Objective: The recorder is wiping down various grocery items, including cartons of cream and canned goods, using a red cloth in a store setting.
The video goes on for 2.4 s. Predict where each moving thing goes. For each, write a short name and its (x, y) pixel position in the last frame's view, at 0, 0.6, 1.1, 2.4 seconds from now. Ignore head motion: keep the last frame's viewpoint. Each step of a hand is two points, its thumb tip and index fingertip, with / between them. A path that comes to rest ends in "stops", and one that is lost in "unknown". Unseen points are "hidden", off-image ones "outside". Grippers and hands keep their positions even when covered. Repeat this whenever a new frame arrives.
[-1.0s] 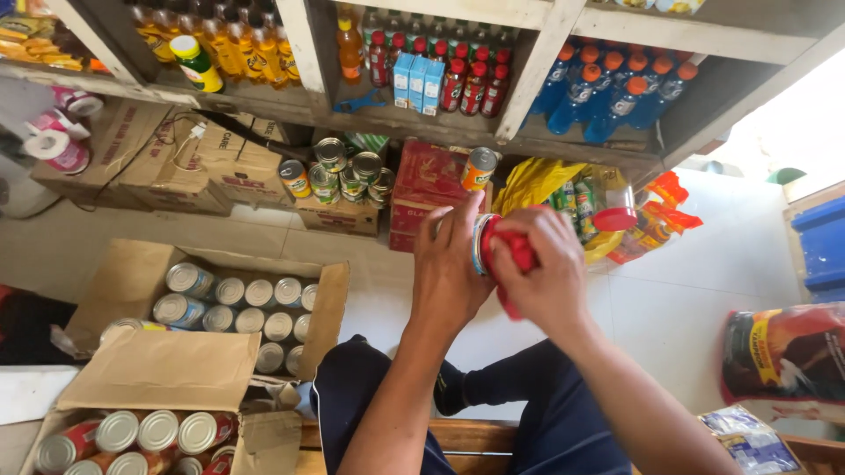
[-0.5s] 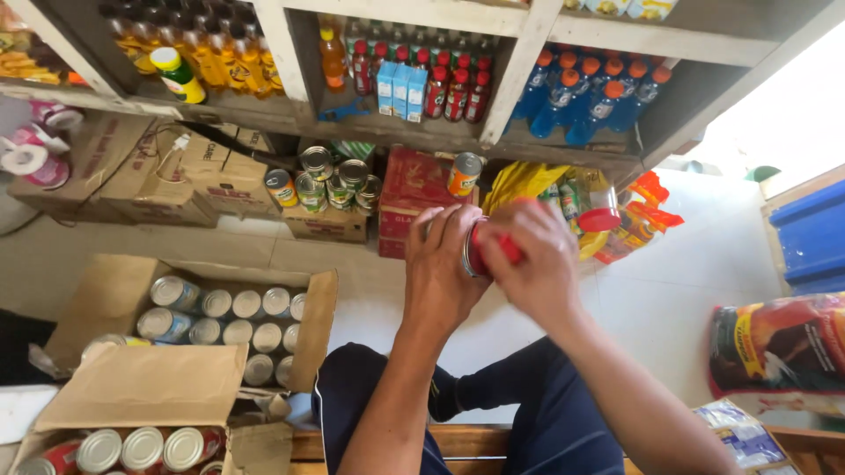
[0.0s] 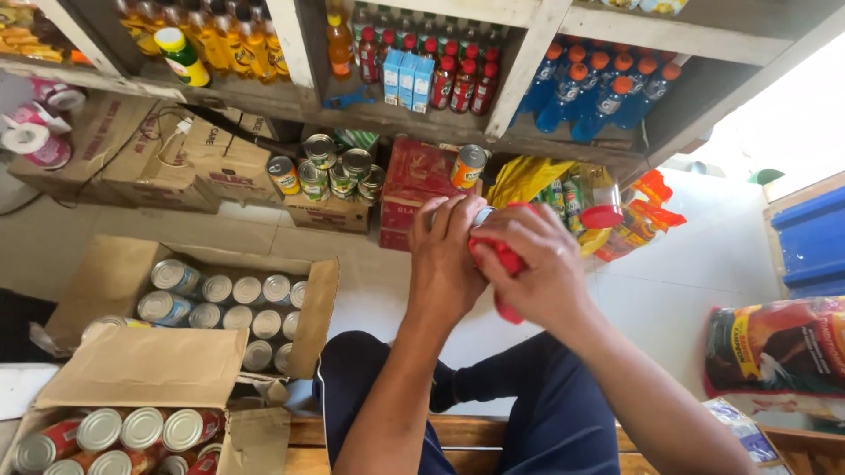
tin can with blue label: (475, 231) (449, 243) (452, 246) (441, 236)
red cloth: (506, 263) (474, 245) (479, 244) (485, 264)
left hand: (490, 257)/(486, 199) (471, 262)/(457, 204) (473, 264)/(458, 202) (464, 253)/(440, 199)
right hand: (472, 239)/(472, 230) (448, 232)/(452, 228) (456, 229)/(456, 216) (463, 243)/(463, 235)

